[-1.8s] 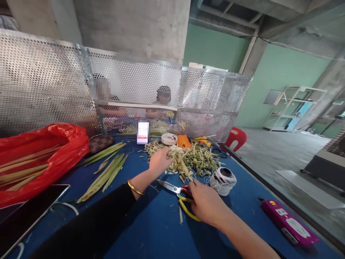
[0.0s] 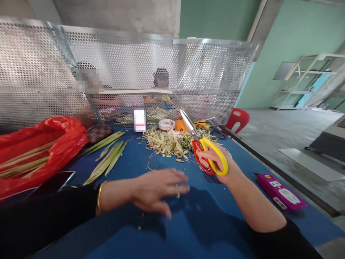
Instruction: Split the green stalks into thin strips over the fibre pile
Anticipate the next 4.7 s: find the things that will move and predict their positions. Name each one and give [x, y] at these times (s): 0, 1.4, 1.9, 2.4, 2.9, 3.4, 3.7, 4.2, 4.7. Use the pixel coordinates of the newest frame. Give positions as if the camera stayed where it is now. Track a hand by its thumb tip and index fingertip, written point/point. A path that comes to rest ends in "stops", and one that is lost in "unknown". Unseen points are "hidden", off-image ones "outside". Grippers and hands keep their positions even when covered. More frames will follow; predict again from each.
red and yellow scissors: [201, 146] [168, 183] [165, 184] stops
curved yellow-green husk leaf: hidden hidden [113, 142] [152, 157] [167, 151] [154, 178] [155, 187] [149, 180] [149, 178]
left hand: [170, 209]/[187, 188] [97, 147]/[94, 144] [114, 144]/[114, 147] [153, 161]/[152, 168] [161, 170]/[159, 174] [159, 165]/[159, 166] [159, 160]/[158, 164] [151, 156]/[154, 162] [148, 150]/[148, 157]
right hand: [200, 153]/[197, 151] [182, 177]/[183, 172] [179, 170]/[179, 167] [149, 150]/[152, 155] [170, 135]/[171, 141] [158, 144]/[157, 154] [154, 153]/[158, 160] [154, 151]/[161, 162] [155, 153]/[158, 160]

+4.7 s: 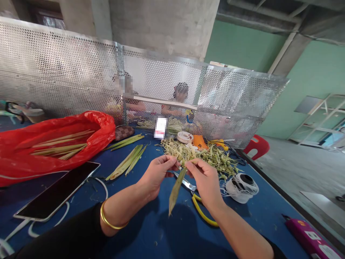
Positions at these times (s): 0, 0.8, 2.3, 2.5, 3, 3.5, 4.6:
curved yellow-green husk leaf: [177, 187] [231, 154] [194, 187] [205, 235] [161, 231] [158, 230] [162, 231]
left hand: [179, 159]/[176, 165] [164, 161]/[162, 164] [170, 243]/[173, 252] [146, 187]/[146, 193] [133, 160]/[130, 163] [118, 157]/[119, 160] [150, 164]/[147, 171]
right hand: [186, 163]/[187, 171] [276, 144]/[271, 148] [198, 164]/[202, 171] [185, 202]/[192, 206] [177, 198]/[182, 202] [166, 222]/[168, 217] [168, 184]/[165, 182]

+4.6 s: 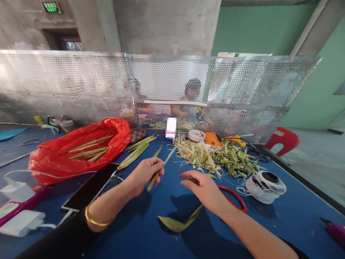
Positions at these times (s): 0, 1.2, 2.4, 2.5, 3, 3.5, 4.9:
broad green husk leaf: [162, 168] [172, 158] [184, 167] [185, 168] [174, 172] [175, 173] [182, 176]
left hand: [164, 162]/[162, 169] [170, 167]/[166, 170] [187, 180]/[182, 182] [188, 180]/[183, 182] [185, 177]/[183, 177] [182, 173]/[182, 181] [185, 175]/[185, 179]
right hand: [183, 181]/[180, 179] [186, 174]/[186, 176] [186, 177]/[186, 177] [187, 177]/[187, 177] [188, 177]/[185, 182] [186, 179]/[189, 184] [192, 175]/[197, 184]

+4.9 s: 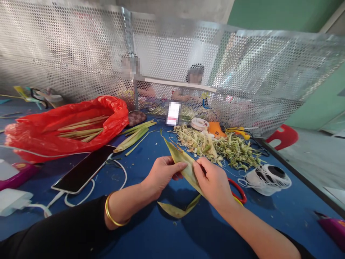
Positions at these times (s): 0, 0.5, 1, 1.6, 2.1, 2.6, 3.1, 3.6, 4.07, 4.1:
broad green husk leaf: [184, 164] [187, 165] [184, 165] [184, 161] [182, 164] [181, 160] [182, 165] [181, 161] [173, 158] [173, 159]
left hand: [187, 164]/[187, 167] [185, 160]/[184, 167] [185, 157]/[184, 165] [189, 164]/[186, 161] [192, 167]/[195, 169] [193, 168]/[191, 169] [193, 171]/[195, 171] [190, 167]/[189, 168] [180, 163]/[177, 163] [180, 163]/[177, 164]
right hand: [195, 164]/[199, 173] [190, 164]/[191, 162] [186, 174]/[185, 175] [189, 167]/[190, 168] [190, 167]/[191, 169] [189, 169]/[191, 172] [188, 170]/[191, 174] [191, 164]/[192, 171] [214, 149]/[217, 159] [217, 148]/[220, 157]

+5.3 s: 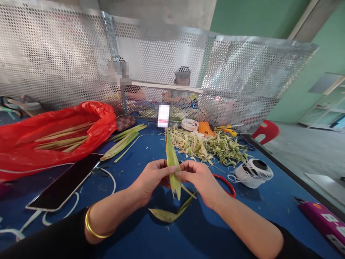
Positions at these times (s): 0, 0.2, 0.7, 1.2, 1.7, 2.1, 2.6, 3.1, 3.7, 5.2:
broad green husk leaf: [173, 164] [173, 164] [174, 163] [174, 163] [174, 166] [171, 160] [162, 158] [168, 159] [175, 163] [181, 165]
pointed light green husk strip: hidden hidden hidden hidden hidden [180, 167] [292, 140] [185, 200] stops
left hand: [180, 167]/[178, 171] [180, 168]/[179, 170] [181, 170]/[179, 170] [179, 172]/[177, 171] [177, 173]/[177, 172] [175, 168]/[173, 169] [167, 163]/[164, 164] [175, 165]/[170, 167] [182, 170]/[176, 173] [178, 166]/[176, 170]
right hand: [175, 173]/[179, 174] [176, 172]/[180, 175] [178, 171]/[181, 176] [177, 171]/[180, 177] [178, 171]/[180, 177] [180, 168]/[182, 175] [278, 131]/[278, 137] [178, 177]/[178, 176] [179, 173]/[180, 172] [182, 170]/[182, 172]

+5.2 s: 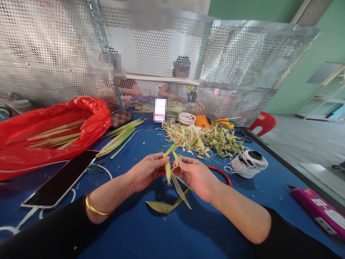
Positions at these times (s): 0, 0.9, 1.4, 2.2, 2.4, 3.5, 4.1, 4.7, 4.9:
broad green husk leaf: [176, 158] [192, 143] [173, 157] [154, 148] [151, 146] [163, 165] [164, 163] [160, 160] [152, 156]
thin pale husk strip: [183, 182] [183, 182] [183, 182] [183, 182] [183, 182] [183, 182] [183, 182] [183, 182] [168, 171]
pointed light green husk strip: [181, 191] [181, 191] [181, 191] [181, 191] [173, 184] [176, 170] [171, 172] [162, 172] [153, 167]
narrow green husk strip: [168, 165] [119, 137] [124, 136] stops
left hand: [173, 160]/[171, 164] [122, 131]/[115, 130] [173, 133]/[172, 143] [147, 126]/[153, 134] [144, 124]/[146, 128] [166, 141]/[172, 140] [164, 138]/[169, 138] [160, 136]/[163, 137] [152, 132]/[155, 132]
right hand: [176, 163]/[177, 166] [191, 146]/[190, 150] [176, 163]/[176, 165] [168, 170]/[166, 179] [169, 179]/[169, 187] [173, 164]/[176, 172] [169, 174]/[169, 178] [173, 168]/[172, 171] [175, 175]/[178, 174]

